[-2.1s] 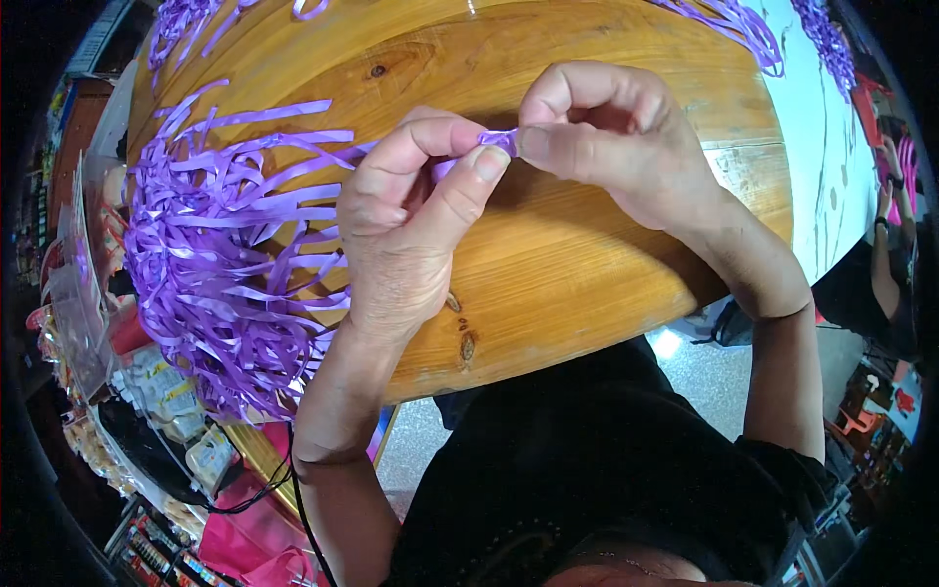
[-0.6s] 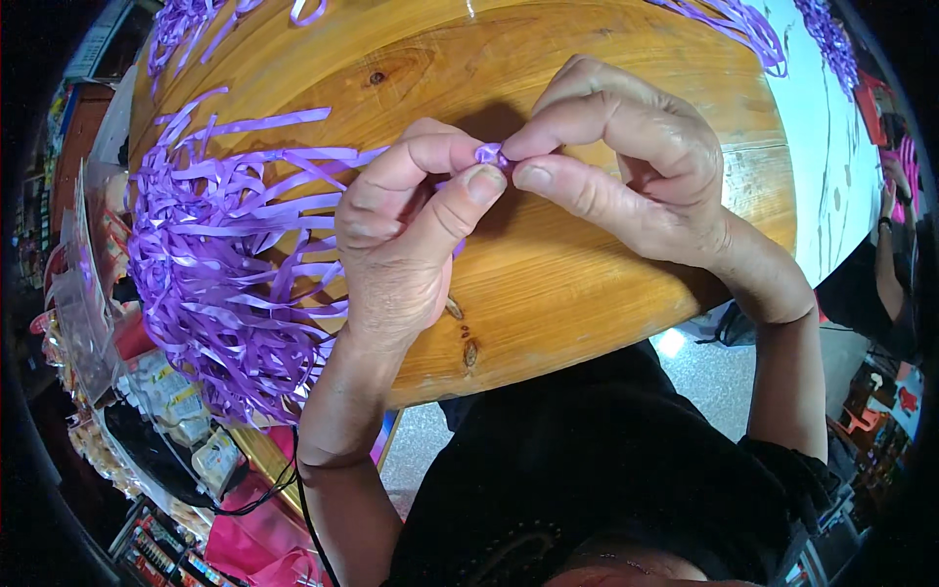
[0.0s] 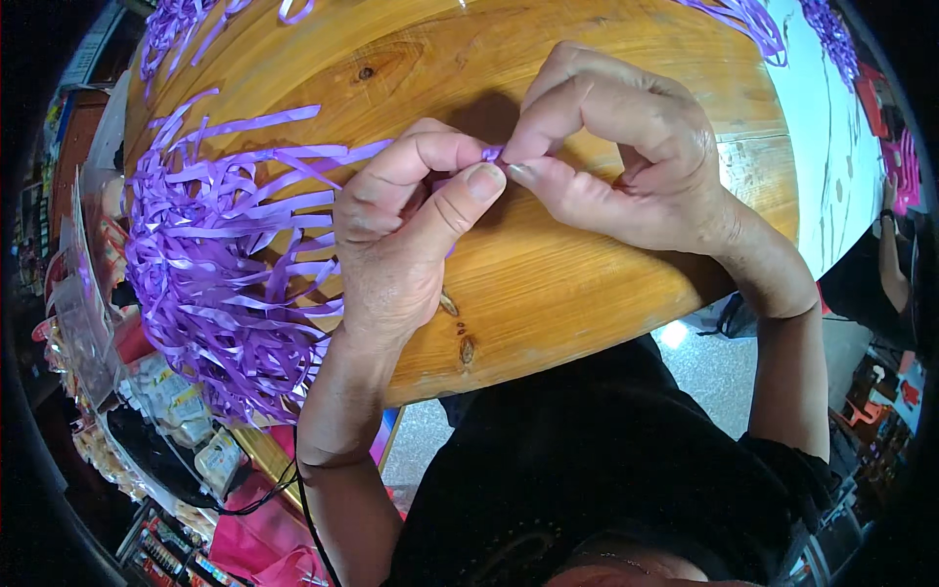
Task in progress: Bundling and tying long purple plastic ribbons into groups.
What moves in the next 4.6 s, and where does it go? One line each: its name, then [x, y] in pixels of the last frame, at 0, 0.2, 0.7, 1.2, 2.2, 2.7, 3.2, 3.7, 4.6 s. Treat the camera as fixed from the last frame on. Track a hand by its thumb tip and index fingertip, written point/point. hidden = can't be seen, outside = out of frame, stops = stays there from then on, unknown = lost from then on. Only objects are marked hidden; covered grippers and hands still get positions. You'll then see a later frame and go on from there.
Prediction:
purple ribbon: [491, 154] [509, 160] [496, 152] [496, 161] [490, 155] [476, 146] [466, 154] [471, 298] [508, 168]
left hand: [497, 179]/[488, 162] [504, 180]/[495, 163] [472, 173]/[466, 149] [479, 169]/[474, 154] [468, 170]/[457, 162] [436, 165]/[424, 152] [417, 174]/[395, 152] [86, 495]/[63, 421] [279, 172]/[235, 157]
right hand: [532, 168]/[532, 159] [545, 157]/[549, 150] [531, 151]/[504, 111] [539, 175]/[528, 137] [543, 164]/[540, 130] [542, 141]/[542, 118] [516, 128]/[495, 87] [515, 294]/[463, 263] [633, 151]/[597, 127]

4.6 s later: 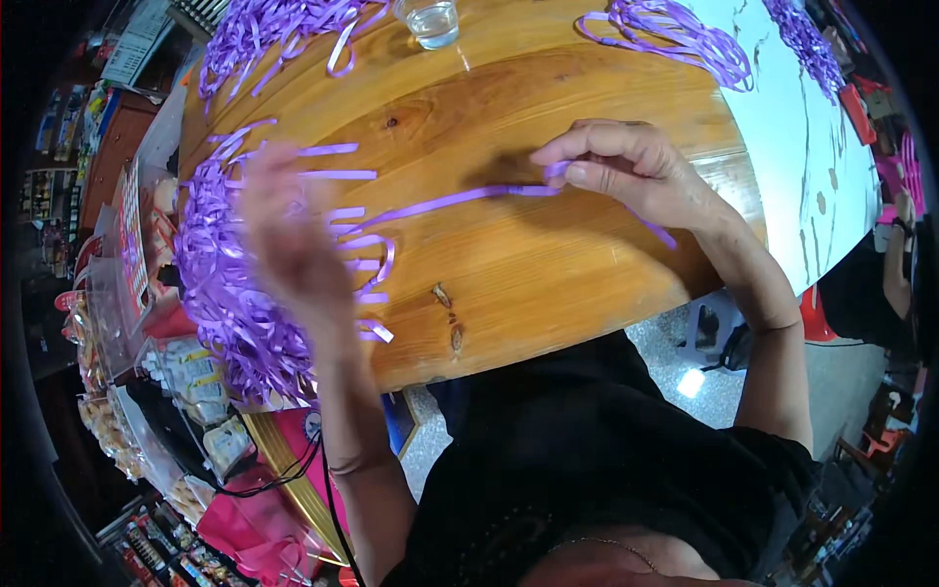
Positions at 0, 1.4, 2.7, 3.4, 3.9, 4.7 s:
purple ribbon: [477, 194] [490, 159] [418, 158] [468, 168] [472, 119] [481, 145]
left hand: [322, 188]/[294, 175] [470, 178]/[469, 175] [399, 178]/[397, 174] [443, 177]/[440, 166] [465, 147]/[455, 134] [489, 166]/[480, 150]
right hand: [570, 175]/[541, 159] [540, 56]/[526, 43] [444, 164]/[407, 134] [513, 167]/[505, 157] [502, 145]/[466, 116] [506, 167]/[481, 132]

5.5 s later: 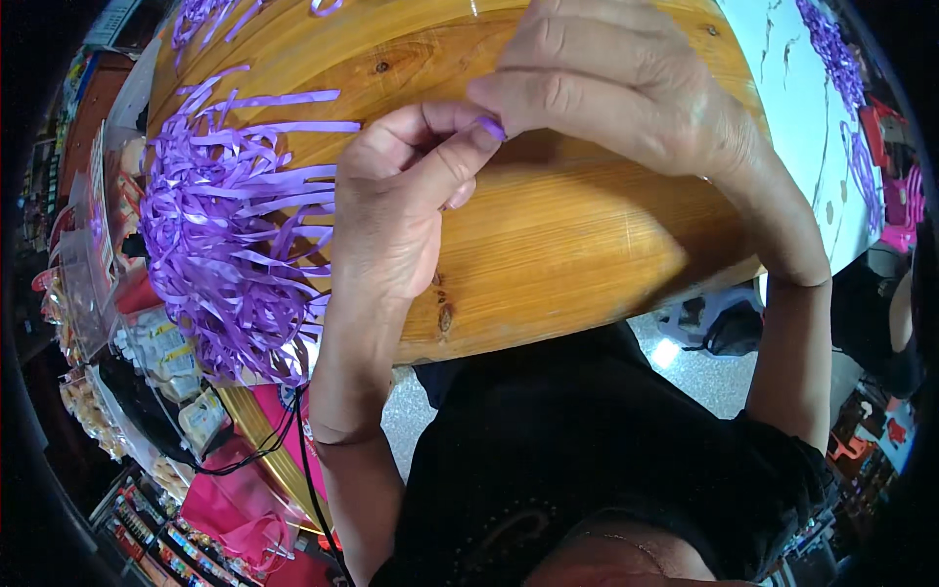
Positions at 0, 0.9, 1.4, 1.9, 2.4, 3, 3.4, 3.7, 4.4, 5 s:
purple ribbon: [491, 129] [464, 129] [451, 126] [483, 124] [483, 122] [500, 132] [545, 70] [496, 127] [419, 209] [474, 153]
left hand: [490, 118]/[488, 118] [451, 146]/[451, 128] [440, 144]/[443, 120] [478, 152]/[467, 118] [471, 149]/[470, 125] [488, 143]/[483, 139] [447, 156]/[440, 135] [401, 202]/[401, 186] [431, 230]/[411, 180] [260, 277]/[253, 262]
right hand: [559, 115]/[525, 80] [494, 124]/[482, 124] [483, 142]/[464, 114] [515, 118]/[512, 112] [504, 132]/[468, 80] [541, 132]/[535, 108] [764, 9]/outside [745, 25]/outside [475, 198]/[434, 168] [683, 116]/[674, 91]

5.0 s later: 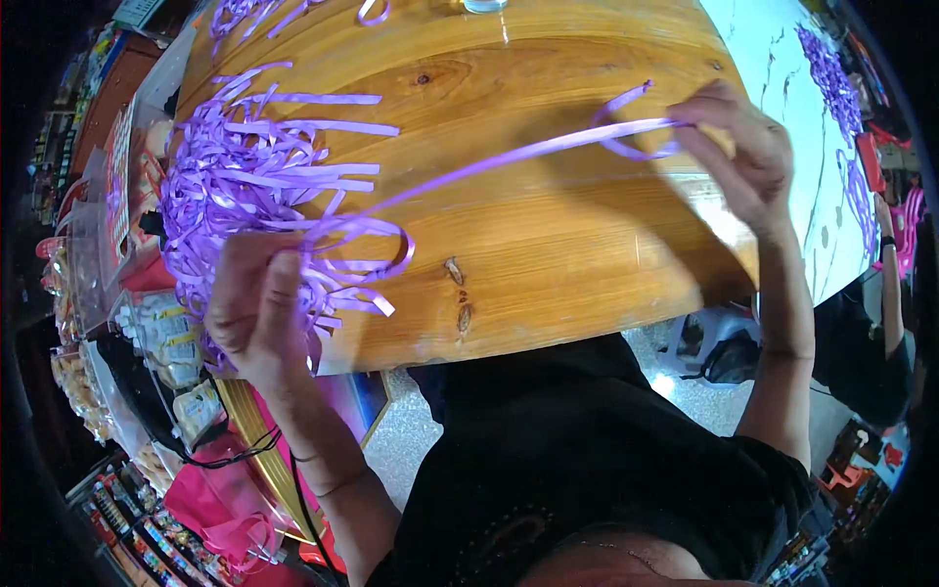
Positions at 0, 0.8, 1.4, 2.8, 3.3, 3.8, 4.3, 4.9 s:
purple ribbon: [506, 157] [409, 199] [448, 235] [490, 239] [499, 256] [471, 226] [469, 223] [477, 227]
left hand: [291, 255]/[286, 241] [160, 330]/[164, 315] [185, 285]/[198, 265] [477, 255]/[470, 245] [474, 262]/[466, 262] [461, 244]/[450, 223] [465, 243]/[448, 215] [475, 243]/[456, 219]
right hand: [683, 137]/[675, 114] [771, 127]/[766, 107] [771, 95]/[765, 66] [503, 254]/[482, 230] [497, 278]/[480, 244] [486, 251]/[465, 206] [500, 232]/[480, 203] [506, 231]/[484, 210]

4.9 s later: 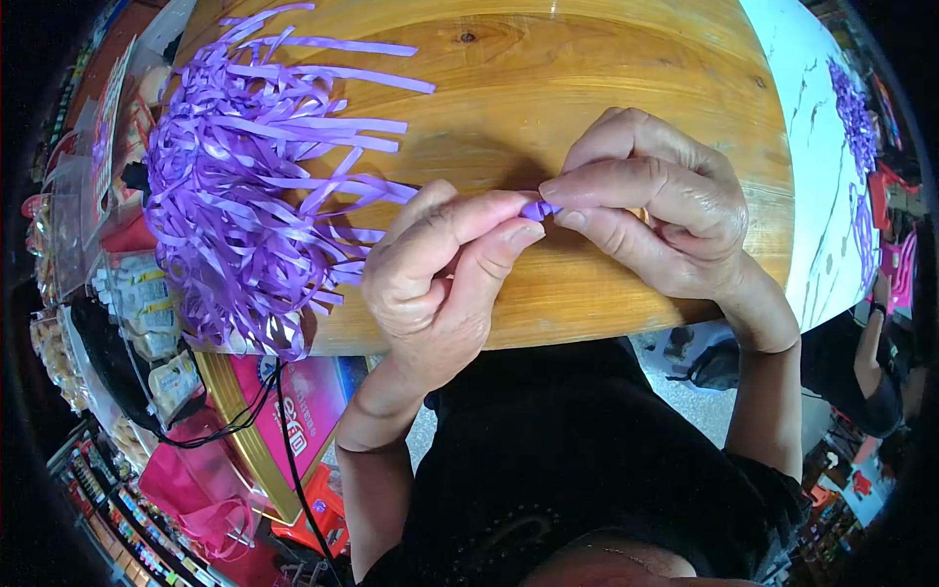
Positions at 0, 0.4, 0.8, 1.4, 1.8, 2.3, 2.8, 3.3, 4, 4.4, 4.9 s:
purple ribbon: [538, 210] [540, 212] [544, 217] [549, 225] [558, 238] [546, 214] [552, 239] [562, 264] [550, 219] [649, 117] [836, 155]
left hand: [528, 228]/[515, 197] [527, 230]/[514, 200] [531, 232]/[519, 202] [538, 239]/[526, 204] [547, 248]/[541, 211] [528, 228]/[518, 189] [536, 248]/[530, 208] [537, 277]/[548, 240] [550, 221]/[540, 208] [445, 159]/[435, 123] [543, 213]/[533, 141]
right hand: [572, 219]/[558, 193] [571, 224]/[560, 194] [574, 231]/[565, 199] [575, 236]/[569, 206] [574, 248]/[571, 218] [562, 251]/[542, 165] [572, 252]/[566, 203] [588, 278]/[581, 229] [577, 237]/[554, 185] [833, 133]/[797, 95] unknown

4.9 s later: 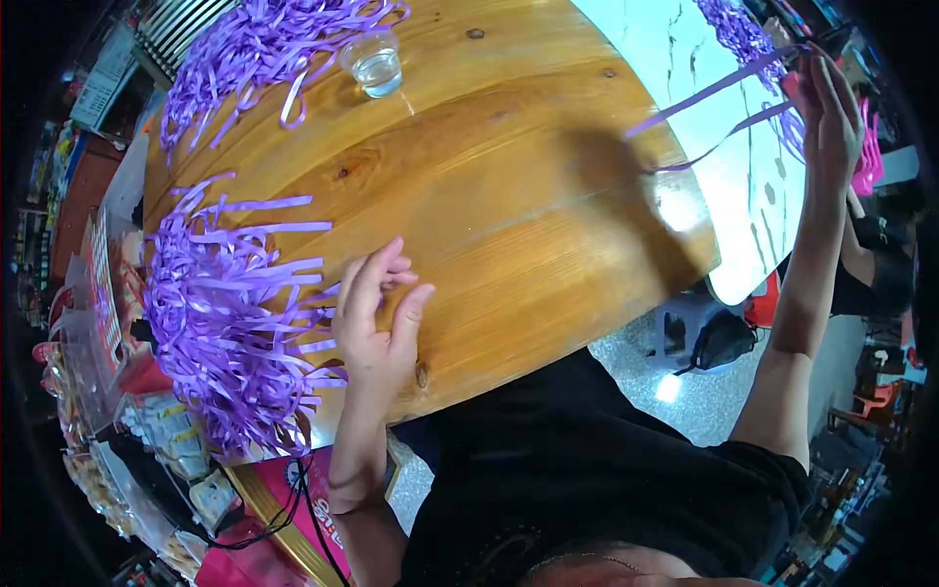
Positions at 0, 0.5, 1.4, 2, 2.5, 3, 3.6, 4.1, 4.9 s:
purple ribbon: [719, 91] [695, 91] [641, 95] [641, 95] [641, 95] [641, 95] [641, 95] [641, 95] hidden
purple ribbon: hidden hidden [184, 307] [96, 270] [228, 238] [366, 247] [322, 223] [399, 190] [326, 185]
left hand: [432, 292]/[399, 242] [463, 287]/[455, 261] [484, 300]/[475, 288] [488, 300]/[480, 290] [448, 294]/[435, 276] [374, 269]/[351, 245] [234, 282]/[222, 279] [398, 210]/[388, 186] [302, 205]/[305, 194]
right hand: [822, 72]/[817, 51] [644, 62]/[641, 50] [188, 304]/[181, 298] [53, 211]/[55, 216] [199, 155]/[171, 142] [389, 243]/[329, 219] [461, 169]/[446, 159] [410, 197]/[380, 169] [359, 54]/[359, 57]

